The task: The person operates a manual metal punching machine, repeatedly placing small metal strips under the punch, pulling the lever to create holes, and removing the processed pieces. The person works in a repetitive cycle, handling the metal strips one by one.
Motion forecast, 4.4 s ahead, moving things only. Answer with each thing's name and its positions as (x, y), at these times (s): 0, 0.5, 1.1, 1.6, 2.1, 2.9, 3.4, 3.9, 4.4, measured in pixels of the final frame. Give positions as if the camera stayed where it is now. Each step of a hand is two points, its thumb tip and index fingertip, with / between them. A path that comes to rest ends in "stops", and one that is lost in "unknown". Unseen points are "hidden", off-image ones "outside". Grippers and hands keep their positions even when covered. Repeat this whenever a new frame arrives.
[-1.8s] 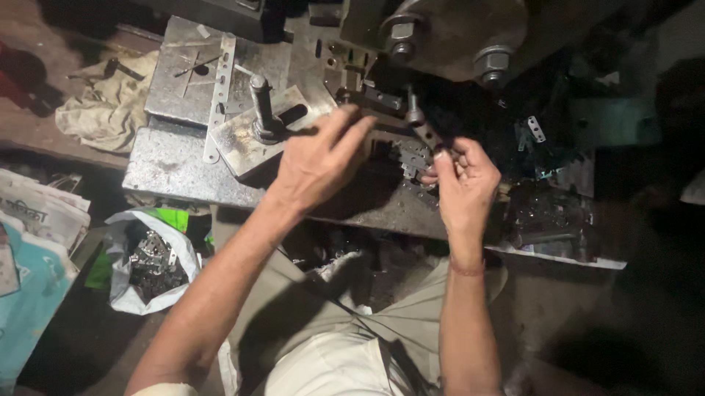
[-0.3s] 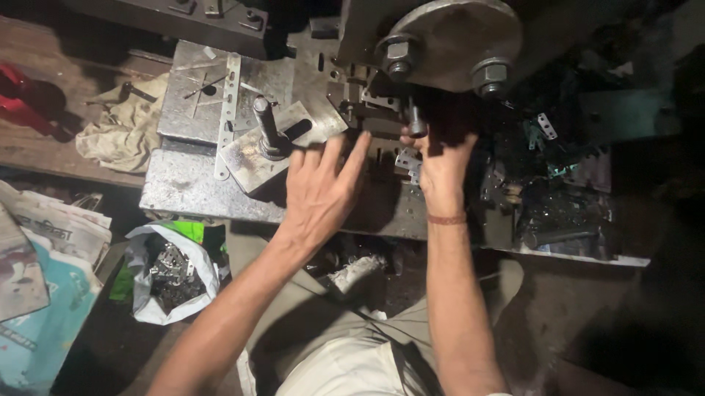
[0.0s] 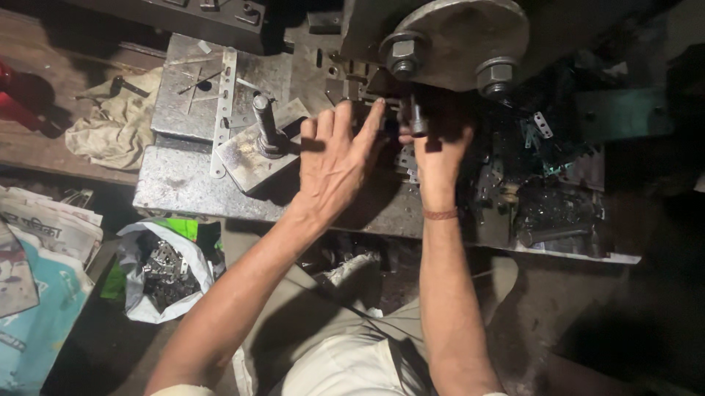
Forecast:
small perforated metal strip: hidden hidden hidden hidden (404, 168) (372, 208) (419, 121) (423, 126) (428, 131)
left hand: (367, 143)/(378, 98) (369, 139)/(372, 91) (362, 133)/(374, 88) (374, 185)/(387, 151) (369, 171)/(369, 148) (357, 204)/(350, 179) (316, 125)/(342, 75) (327, 120)/(352, 73) (338, 137)/(341, 115)
right hand: (417, 108)/(420, 108) (415, 118)/(421, 101) (423, 117)/(428, 100) (430, 183)/(435, 169) (414, 175)/(430, 170) (392, 225)/(391, 204) (421, 135)/(434, 139) (408, 123)/(417, 128) (432, 145)/(435, 151)

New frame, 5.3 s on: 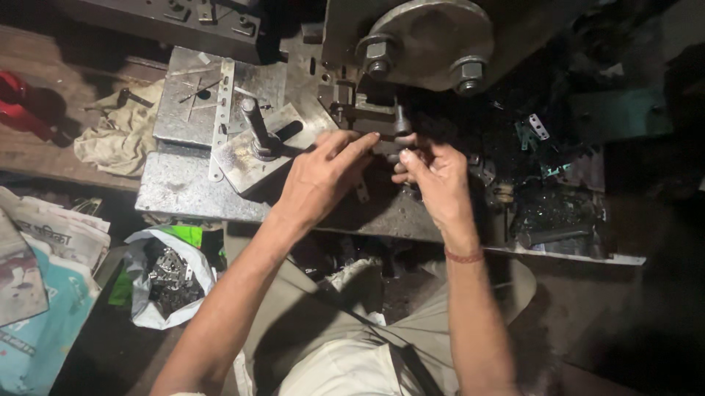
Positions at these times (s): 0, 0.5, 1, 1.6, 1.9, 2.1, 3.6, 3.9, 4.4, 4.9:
small perforated metal strip: (389, 146) (381, 98) (394, 98) hidden hidden hidden hidden hidden hidden hidden
small perforated metal strip: hidden hidden hidden hidden hidden hidden (408, 181) (422, 140) (421, 143) (419, 147)
left hand: (365, 164)/(377, 133) (354, 134)/(369, 102) (357, 129)/(371, 88) (384, 193)/(395, 168) (387, 211)/(398, 178) (390, 184)/(395, 145) (345, 180)/(335, 156) (314, 131)/(341, 84) (323, 127)/(342, 84) (325, 134)/(324, 116)
right hand: (404, 154)/(402, 142) (421, 117)/(431, 102) (418, 112)/(422, 101) (420, 197)/(430, 174) (416, 189)/(418, 174) (421, 186)/(428, 165) (408, 201)/(419, 177) (419, 139)/(428, 143) (407, 134)/(416, 138) (426, 148)/(429, 150)

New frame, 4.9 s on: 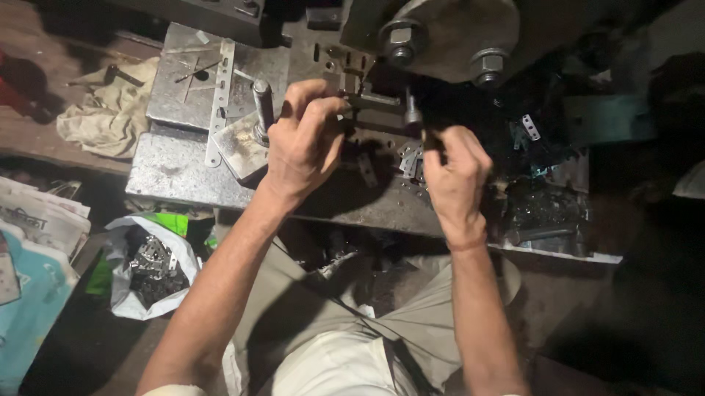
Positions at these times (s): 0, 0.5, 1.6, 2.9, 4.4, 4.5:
small perforated metal strip: (427, 136) (426, 133) (380, 99) hidden hidden hidden
left hand: (338, 119)/(340, 101) (334, 117)/(335, 84) (361, 122)/(366, 100) (353, 189)/(367, 166) (411, 210)/(408, 206) (408, 209)/(406, 201)
right hand: (434, 138)/(437, 140) (415, 136)/(415, 134) (411, 121)/(423, 111) (435, 187)/(445, 171) (415, 229)/(418, 216) (416, 220)/(419, 213)

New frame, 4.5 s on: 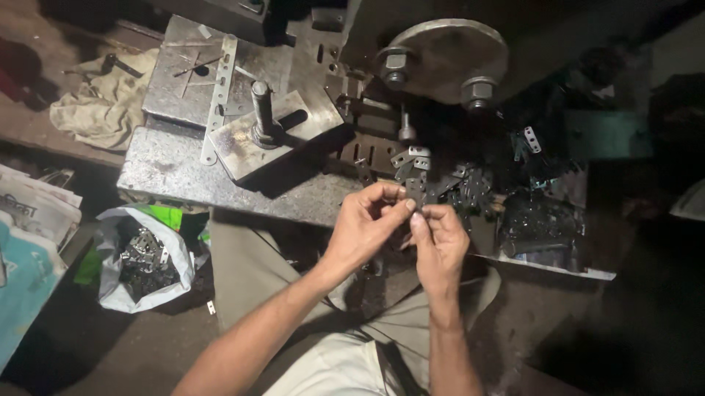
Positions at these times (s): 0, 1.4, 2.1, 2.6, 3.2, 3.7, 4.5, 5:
small perforated metal strip: (415, 198) (397, 142) (392, 92) (401, 98) hidden hidden hidden hidden
small perforated metal strip: hidden hidden hidden hidden hidden (424, 178) (383, 215) (386, 114)
left hand: (407, 202)/(406, 194) (377, 143)/(375, 112) (356, 128)/(381, 86) (346, 123)/(375, 81) (356, 187)/(373, 156) (318, 190)/(327, 170) (376, 214)/(384, 192) (331, 115)/(350, 82)
right hand: (416, 213)/(418, 207) (414, 154)/(421, 143) (431, 120)/(446, 105) (431, 124)/(442, 108) (396, 179)/(399, 166) (437, 191)/(441, 185) (391, 230)/(394, 210) (411, 136)/(416, 141)

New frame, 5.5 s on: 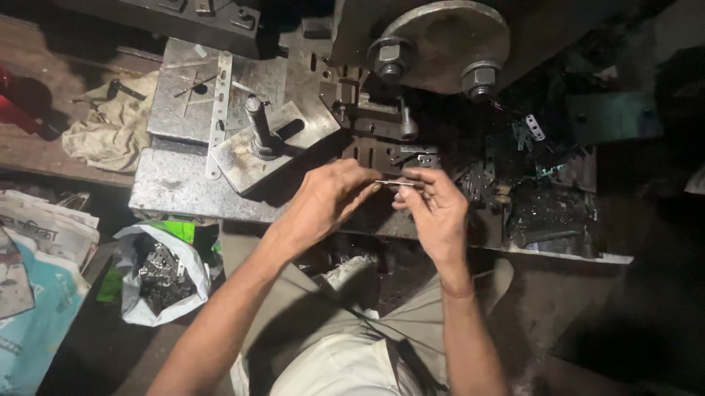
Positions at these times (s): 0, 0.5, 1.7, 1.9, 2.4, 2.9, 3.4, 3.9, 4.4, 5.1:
small perforated metal strip: (394, 183) (387, 106) hidden hidden hidden hidden hidden hidden hidden hidden
small perforated metal strip: hidden hidden hidden hidden (420, 172) (390, 214) (407, 172) (407, 143) (398, 140) (384, 136)
left hand: (373, 191)/(382, 171) (350, 146)/(363, 114) (343, 206)/(352, 177) (359, 228)/(366, 205) (381, 206)/(373, 176) (376, 208)/(364, 175) (349, 183)/(343, 140) (342, 129)/(349, 103) (337, 146)/(341, 115) (330, 134)/(331, 105)
right hand: (406, 189)/(403, 176) (425, 124)/(436, 116) (428, 176)/(436, 161) (399, 167)/(393, 145) (445, 171)/(443, 168) (406, 227)/(404, 218) (413, 195)/(420, 175) (427, 155)/(425, 156) (415, 138)/(422, 151) (390, 153)/(390, 154)

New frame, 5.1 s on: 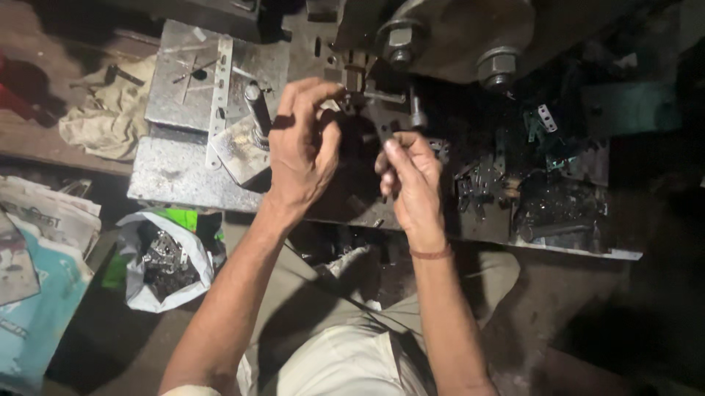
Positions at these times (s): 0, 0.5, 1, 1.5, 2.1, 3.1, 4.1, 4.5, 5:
small perforated metal strip: (383, 125) (370, 133) (368, 113) (386, 154) (396, 195) (394, 99) hidden hidden hidden
small perforated metal strip: hidden hidden hidden hidden hidden hidden hidden (420, 229) (392, 228)
left hand: (330, 122)/(330, 92) (331, 129)/(337, 94) (328, 125)/(331, 94) (353, 127)/(345, 86) (347, 197)/(346, 158) (371, 131)/(378, 91) (331, 218)/(341, 193) (342, 251)/(348, 224) (380, 222)/(381, 207)
right hand: (390, 143)/(390, 144) (382, 152)/(380, 154) (373, 129)/(368, 129) (393, 175)/(392, 167) (415, 210)/(409, 197) (429, 111)/(443, 102) (435, 204)/(435, 187) (411, 232)/(423, 224) (394, 242)/(398, 227)

